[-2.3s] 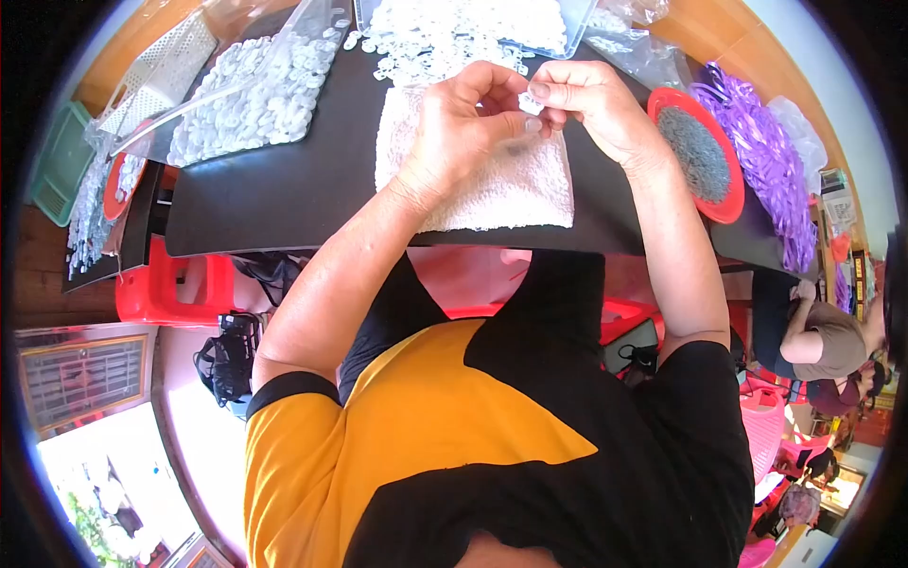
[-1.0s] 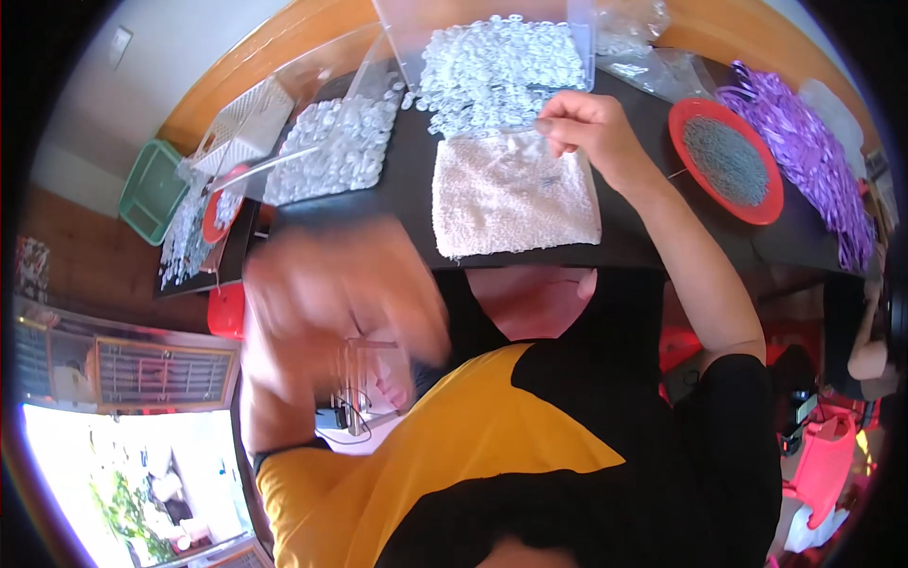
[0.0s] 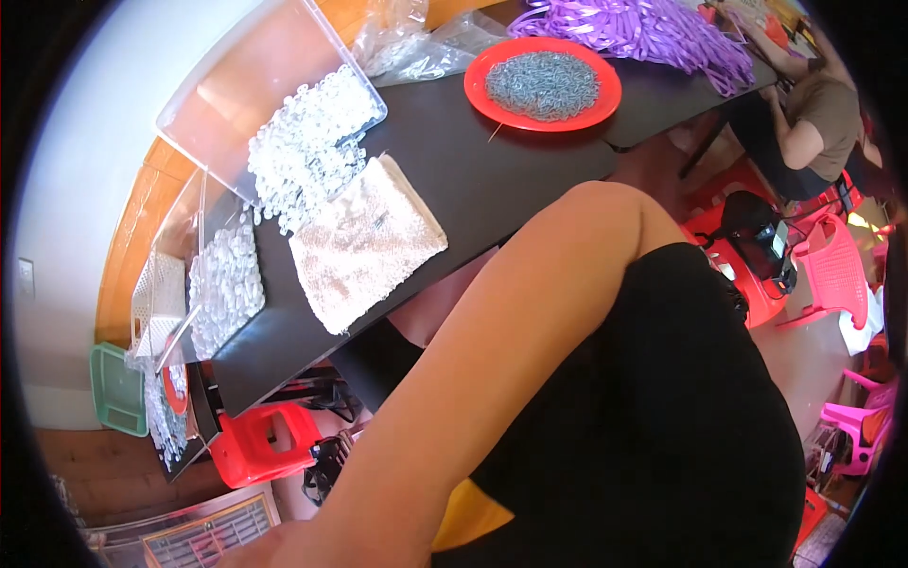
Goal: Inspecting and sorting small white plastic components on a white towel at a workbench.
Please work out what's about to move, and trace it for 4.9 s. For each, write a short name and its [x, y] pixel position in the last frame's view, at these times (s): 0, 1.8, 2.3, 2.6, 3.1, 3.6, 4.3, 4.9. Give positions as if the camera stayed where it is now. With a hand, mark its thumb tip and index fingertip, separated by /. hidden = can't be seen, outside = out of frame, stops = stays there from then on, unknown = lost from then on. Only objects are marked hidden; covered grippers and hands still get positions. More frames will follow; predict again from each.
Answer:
small metal springs: hidden hidden hidden hidden [327, 147] [337, 148] [343, 173] [334, 180]
left hand: outside [321, 400]/[331, 399] [284, 363]/[295, 363] [270, 295]/[279, 296] [360, 190]/[362, 185] [366, 187]/[365, 185] [338, 180]/[345, 181] [322, 184]/[325, 190]
right hand: outside outside outside [440, 561]/[434, 552] [329, 139]/[339, 145] [343, 141]/[350, 145] [351, 166]/[333, 167] [344, 174]/[338, 170]

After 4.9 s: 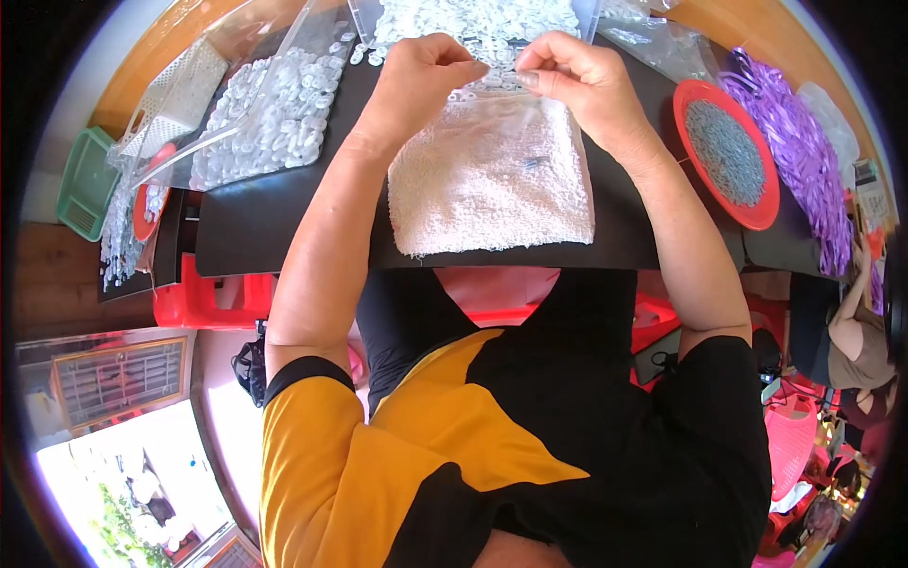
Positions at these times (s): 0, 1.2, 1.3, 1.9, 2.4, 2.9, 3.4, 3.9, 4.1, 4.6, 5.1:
small metal springs: [511, 75] hidden hidden [502, 40] [494, 52] [492, 55] [500, 54] [499, 57] [499, 58] [499, 63] [490, 69]
left hand: [486, 67]/[478, 74] [468, 81]/[465, 76] [471, 76]/[468, 73] [499, 44]/[495, 47] [488, 54]/[490, 59] [481, 55]/[487, 60] [487, 55]/[492, 64] [489, 56]/[493, 66] [489, 59]/[494, 67] [490, 62]/[495, 71] [487, 68]/[490, 76]
right hand: [527, 78]/[524, 70] [515, 103]/[518, 105] [515, 101]/[517, 102] [514, 40]/[503, 42] [506, 47]/[502, 48] [505, 50]/[500, 53] [512, 46]/[507, 47] [511, 50]/[505, 50] [511, 48]/[506, 48] [508, 55]/[503, 55] [499, 62]/[494, 64]

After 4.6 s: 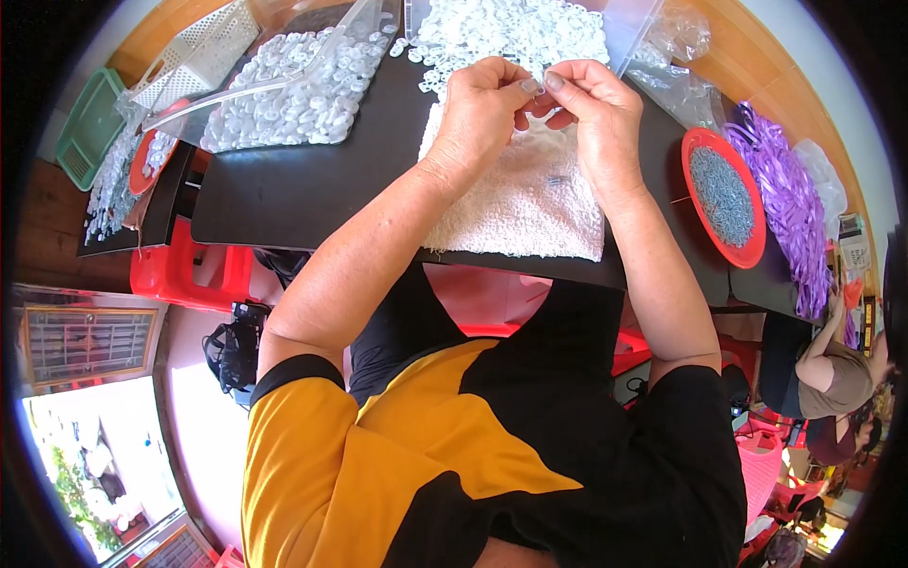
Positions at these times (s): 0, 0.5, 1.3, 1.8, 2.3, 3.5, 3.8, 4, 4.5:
right hand: [552, 79]/[547, 77] [542, 83]/[536, 84] [550, 90]/[546, 87] [549, 86]/[540, 83] [554, 84]/[545, 82] [549, 80]/[549, 83] [544, 85]/[545, 91] [540, 87]/[539, 98] [548, 86]/[542, 98]

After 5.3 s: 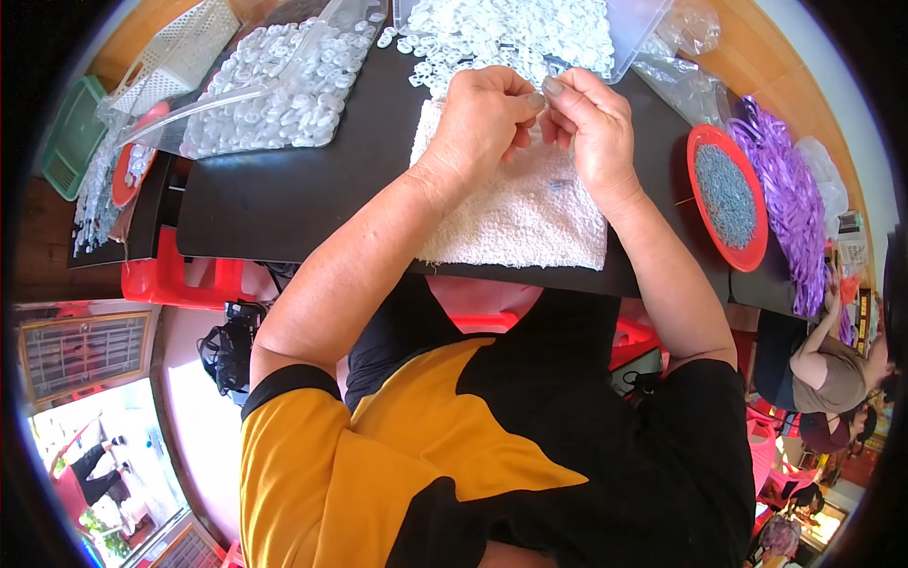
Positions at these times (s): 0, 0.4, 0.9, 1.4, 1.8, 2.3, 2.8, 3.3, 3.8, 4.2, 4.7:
right hand: [553, 81]/[548, 106] [547, 84]/[546, 107] [566, 73]/[553, 93] [554, 94]/[549, 93] [546, 93]/[542, 101] [558, 87]/[550, 85] [566, 93]/[566, 85] [548, 93]/[549, 97] [561, 86]/[554, 83] [552, 95]/[550, 94] [549, 91]/[543, 97]

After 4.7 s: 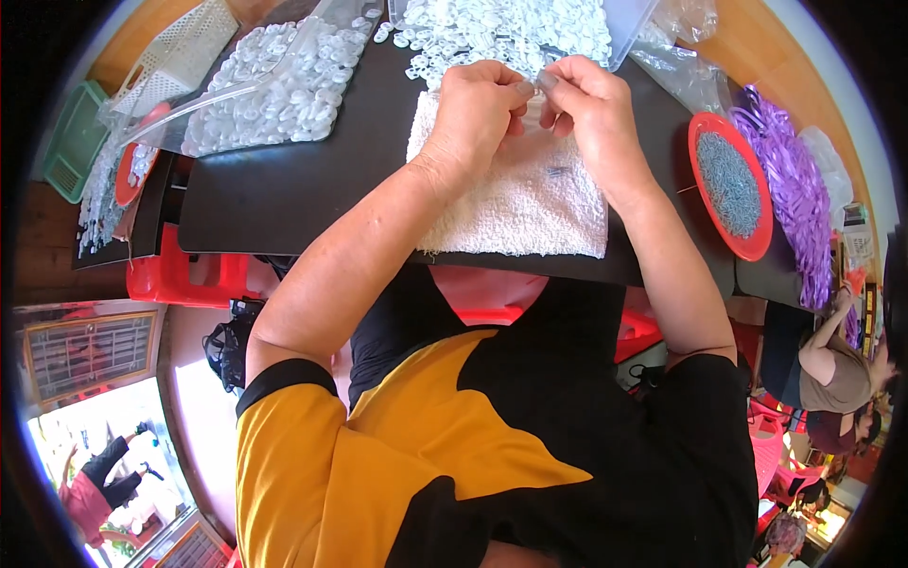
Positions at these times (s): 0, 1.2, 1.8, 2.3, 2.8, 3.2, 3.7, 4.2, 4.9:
small metal springs: [536, 84] [546, 81] [534, 88] [529, 97] [528, 96] [525, 82] [537, 83] [541, 80] [507, 57]
left hand: [533, 86]/[527, 97] [540, 80]/[534, 88] [530, 86]/[526, 94] [516, 93]/[514, 99] [518, 94]/[514, 99] [524, 82]/[521, 91] [533, 82]/[529, 92] [535, 82]/[531, 91] [504, 58]/[505, 64]
right hand: [543, 78]/[538, 85] [568, 82]/[557, 70] [554, 90]/[545, 82] [545, 103]/[539, 98] [543, 99]/[537, 94] [560, 76]/[549, 62] [550, 84]/[545, 76] [552, 71]/[547, 77] [560, 68]/[559, 68]

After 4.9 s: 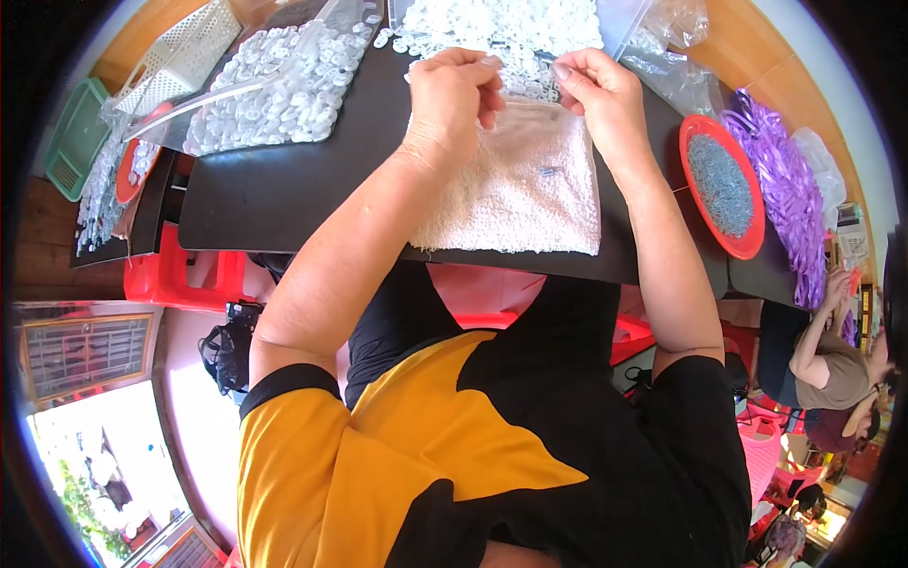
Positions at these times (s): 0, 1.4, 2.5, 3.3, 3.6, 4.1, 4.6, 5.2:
small metal springs: [504, 62] [512, 67] [528, 66] hidden hidden hidden [531, 68] [535, 70]
small white plastic piece: hidden hidden [555, 58] [503, 94] [484, 109] [493, 104] [556, 55] [555, 57]
left hand: [501, 64]/[501, 69] [505, 67]/[506, 72] [518, 67]/[521, 74] [488, 49]/[509, 53] [491, 50]/[504, 54] [489, 59]/[508, 60] [522, 64]/[525, 71] [527, 68]/[529, 73]
right hand: [554, 73]/[554, 74] [543, 82]/[546, 76] [570, 64]/[557, 50] [492, 107]/[482, 94] [497, 116]/[484, 100] [504, 101]/[498, 95] [573, 56]/[559, 59] [569, 58]/[559, 62]

